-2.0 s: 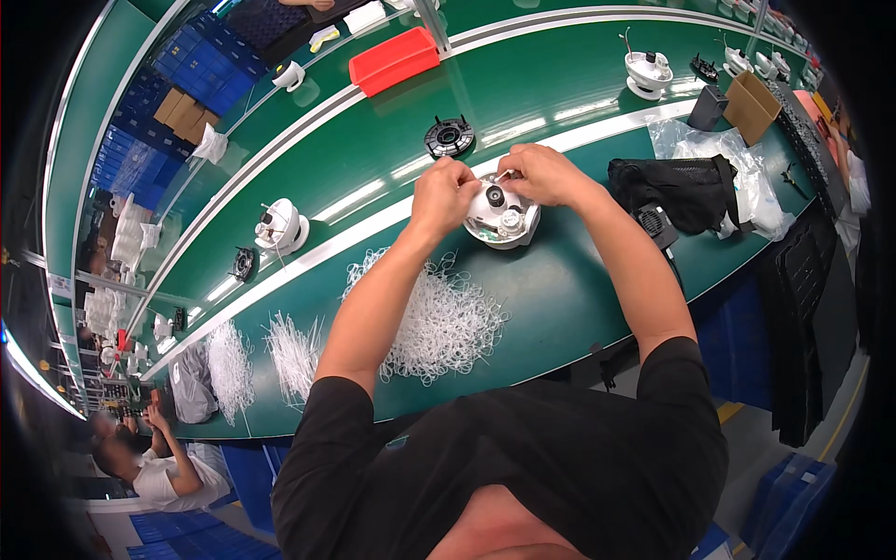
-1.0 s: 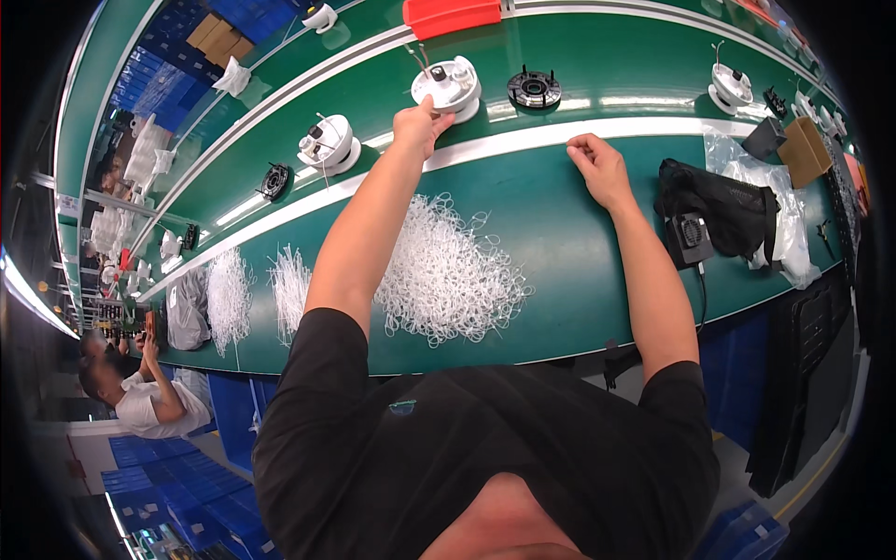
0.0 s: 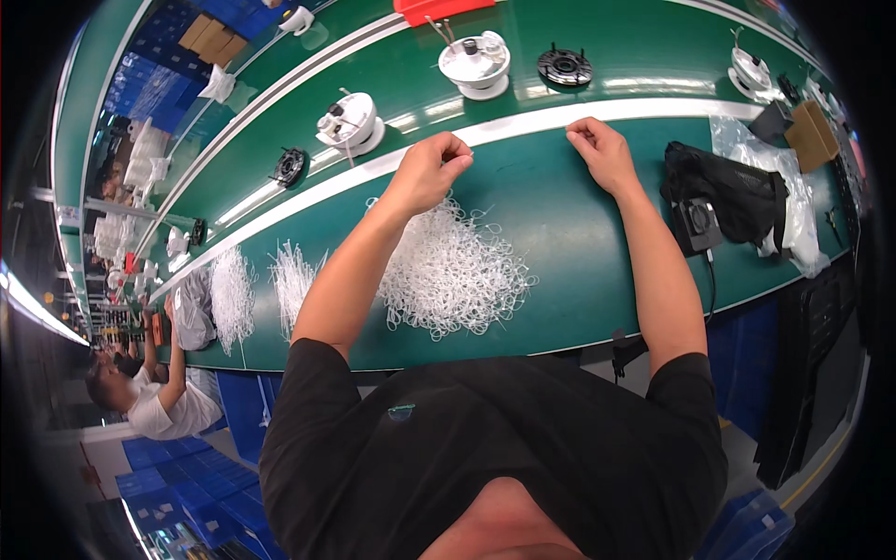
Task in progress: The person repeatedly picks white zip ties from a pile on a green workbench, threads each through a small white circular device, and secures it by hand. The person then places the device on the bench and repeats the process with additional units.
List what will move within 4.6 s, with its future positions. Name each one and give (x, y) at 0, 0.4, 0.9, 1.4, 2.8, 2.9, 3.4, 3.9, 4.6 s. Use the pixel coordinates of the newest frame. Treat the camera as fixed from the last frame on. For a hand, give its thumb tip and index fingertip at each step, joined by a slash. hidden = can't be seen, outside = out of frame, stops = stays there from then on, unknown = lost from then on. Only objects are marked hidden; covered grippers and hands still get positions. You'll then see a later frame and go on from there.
white round device: (350, 123) (350, 123) (381, 111) (422, 97) (510, 146) (511, 147) (511, 147) (508, 144) (512, 152)
left hand: (469, 162)/(465, 160) (353, 108)/(355, 107) (361, 108)/(363, 111) (407, 105)/(415, 109) (481, 95)/(479, 84) (486, 95)/(484, 84) (503, 103)/(503, 98) (507, 109)/(505, 107) (500, 124)/(505, 119)
right hand: (572, 135)/(572, 132) (574, 136)/(574, 132) (574, 134)/(576, 132) (487, 139)/(492, 141) (516, 102)/(512, 103) (515, 103)/(512, 104) (516, 105)/(511, 105) (514, 104)/(511, 104) (524, 124)/(526, 116)

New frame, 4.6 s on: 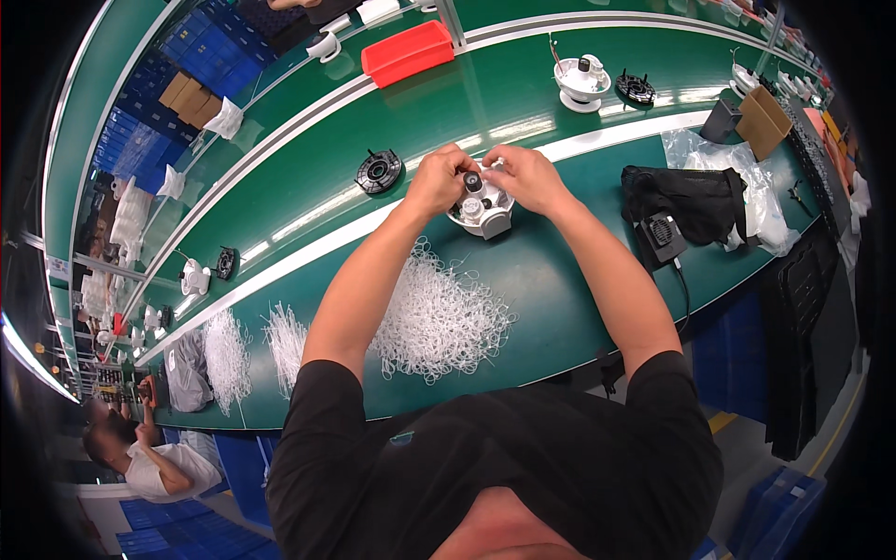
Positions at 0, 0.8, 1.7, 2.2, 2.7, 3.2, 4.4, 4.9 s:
white round device: (480, 203) (479, 196) (515, 111) stops
white round device: (195, 277) (195, 277) (195, 277) (195, 277) (195, 277) (195, 277) (219, 241) (348, 216)
left hand: (469, 177)/(472, 172) (451, 182)/(449, 186) (464, 242)/(457, 230) (466, 239)/(471, 224) (481, 199)/(482, 197) (482, 222)/(483, 218) (244, 242)/(250, 238) (412, 202)/(415, 195)
right hand: (490, 175)/(491, 167) (541, 149)/(541, 146) (537, 162)/(536, 161) (534, 164)/(534, 163) (491, 202)/(490, 196) (498, 209)/(493, 205) (527, 175)/(519, 170) (466, 175)/(465, 158)

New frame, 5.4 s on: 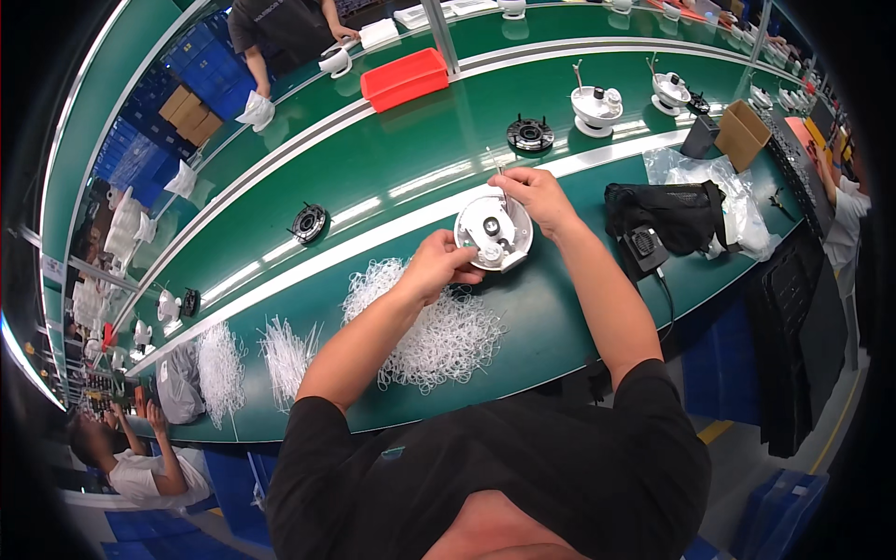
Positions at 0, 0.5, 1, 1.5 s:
left hand: (474, 245)/(468, 244) (449, 188)/(446, 180) (464, 191)/(464, 180) (467, 196)/(468, 190)
right hand: (496, 180)/(491, 187) (481, 187)/(474, 189) (480, 193)/(478, 198) (480, 194)/(475, 196)

